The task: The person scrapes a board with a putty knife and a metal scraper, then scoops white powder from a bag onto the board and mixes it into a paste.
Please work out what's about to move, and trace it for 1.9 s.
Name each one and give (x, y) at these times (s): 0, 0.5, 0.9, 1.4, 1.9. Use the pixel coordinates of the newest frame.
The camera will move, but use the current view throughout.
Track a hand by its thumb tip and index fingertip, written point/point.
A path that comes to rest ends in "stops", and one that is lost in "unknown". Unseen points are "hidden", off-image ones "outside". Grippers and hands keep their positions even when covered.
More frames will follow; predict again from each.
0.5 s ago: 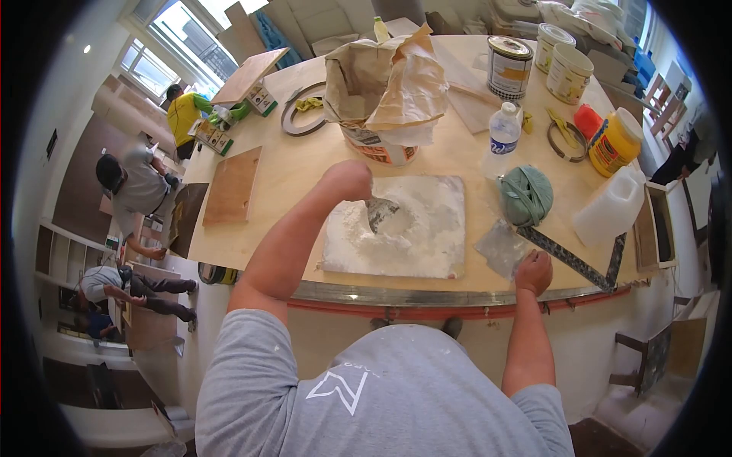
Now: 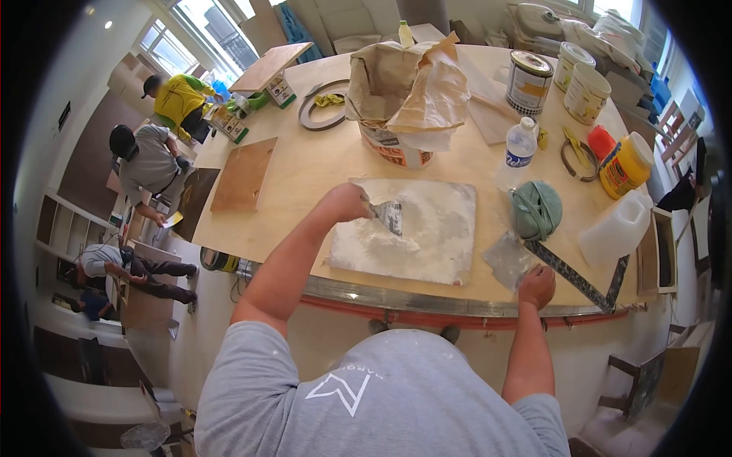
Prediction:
left hand: (368, 212)/(363, 204) (379, 220)/(364, 218) (395, 234)/(379, 240) (376, 215)/(375, 216) (406, 222)/(404, 222)

